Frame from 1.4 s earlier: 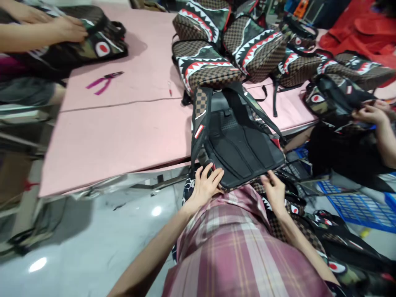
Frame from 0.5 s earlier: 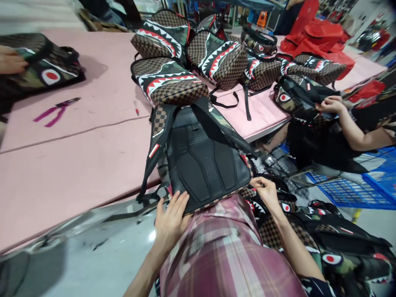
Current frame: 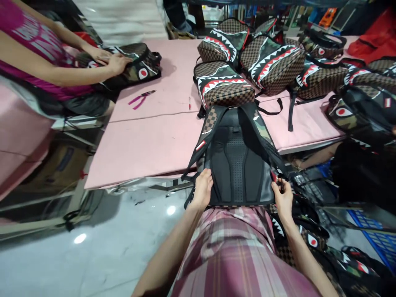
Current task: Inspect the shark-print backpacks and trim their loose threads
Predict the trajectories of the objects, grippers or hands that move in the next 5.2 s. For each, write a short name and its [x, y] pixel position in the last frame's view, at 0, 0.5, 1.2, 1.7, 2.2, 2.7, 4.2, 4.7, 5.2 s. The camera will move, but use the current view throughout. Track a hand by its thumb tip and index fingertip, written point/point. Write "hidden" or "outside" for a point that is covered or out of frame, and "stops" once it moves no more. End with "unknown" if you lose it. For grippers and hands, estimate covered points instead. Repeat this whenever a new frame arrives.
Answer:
checkered shark-print backpack: [236, 157] [234, 158] [232, 162] [229, 161] [230, 161] [229, 161] [230, 161] [231, 160] [235, 163]
small black thread snips: [280, 185] [278, 186] [278, 182] [221, 161] [209, 159] [250, 171] [279, 115] stops
left hand: [212, 172]/[214, 168] [219, 190]/[216, 188] [207, 172]/[208, 173] [204, 158]/[204, 161] [203, 158]/[202, 162] [183, 177]/[187, 173] [188, 134]/[195, 138] stops
right hand: [275, 185]/[278, 181] [273, 184]/[277, 180] [270, 180]/[274, 176] [222, 162]/[222, 158] [211, 159]/[213, 161] [246, 170]/[248, 163] [269, 119]/[270, 120] stops

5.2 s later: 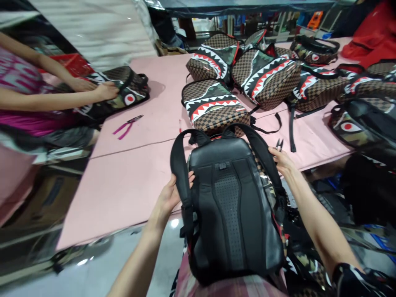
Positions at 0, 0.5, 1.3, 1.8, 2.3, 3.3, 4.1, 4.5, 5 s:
checkered shark-print backpack: [232, 206] [235, 204] [234, 207] [224, 205] [10, 252] [49, 215] stops
checkered shark-print backpack: [215, 106] [215, 106] [215, 106] [215, 106] [215, 106] [216, 111] [210, 167] [213, 170] [242, 156]
small black thread snips: [279, 146] [280, 148] [282, 168] [245, 171] [207, 175] [265, 160] [276, 180] [269, 184] [284, 183]
right hand: [267, 150]/[268, 150] [268, 152]/[270, 153] [271, 171]/[269, 167] unknown

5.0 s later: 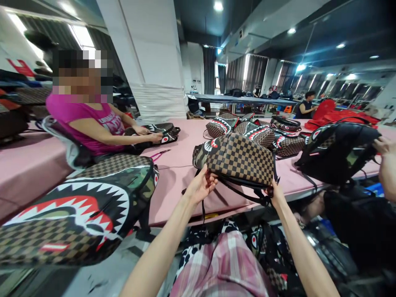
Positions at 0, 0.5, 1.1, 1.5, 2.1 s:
checkered shark-print backpack: [236, 161] [226, 160] [187, 166] [205, 202] [205, 207]
small black thread snips: [261, 185] [269, 177] [244, 167] [255, 193] [242, 213]
left hand: [206, 166]/[211, 174] [187, 172]/[188, 179] [158, 196]/[155, 195] unknown
right hand: [271, 178]/[271, 185] [263, 172]/[259, 173] [238, 164]/[229, 167] [248, 193]/[245, 196] [237, 214]/[238, 206]

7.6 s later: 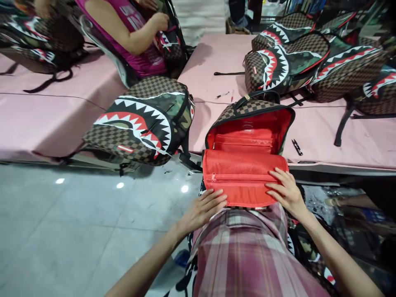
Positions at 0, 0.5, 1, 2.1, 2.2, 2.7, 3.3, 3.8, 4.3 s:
checkered shark-print backpack: [246, 153] [247, 156] [249, 160] [245, 162] [245, 161] [244, 163] [245, 161] [247, 161] [249, 160]
small black thread snips: [297, 147] [297, 147] [296, 143] [261, 131] stops
left hand: [216, 208]/[227, 204] [250, 153]/[249, 154] [250, 153]/[248, 155] [250, 157]/[248, 155] [250, 157]/[247, 155] unknown
right hand: [270, 191]/[267, 185] [279, 195]/[274, 191] [292, 143]/[295, 142] [263, 134]/[260, 133] [264, 134]/[260, 133] [264, 134]/[258, 133] [263, 133]/[258, 133] [264, 133]/[258, 133] [258, 133]/[255, 132]

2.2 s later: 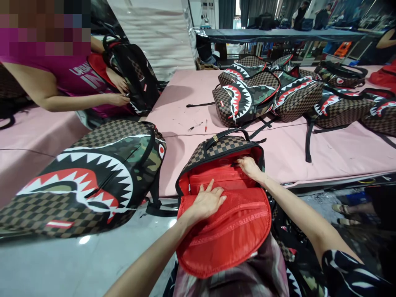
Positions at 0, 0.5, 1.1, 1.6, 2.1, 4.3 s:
small black thread snips: [236, 163] [234, 163] [235, 164] [235, 163] [233, 164] [248, 132]
right hand: [238, 164]/[235, 164] [238, 164]/[233, 163] [238, 164]/[233, 163] [238, 163]/[233, 163] [231, 166]/[230, 164] [238, 136]/[234, 137]

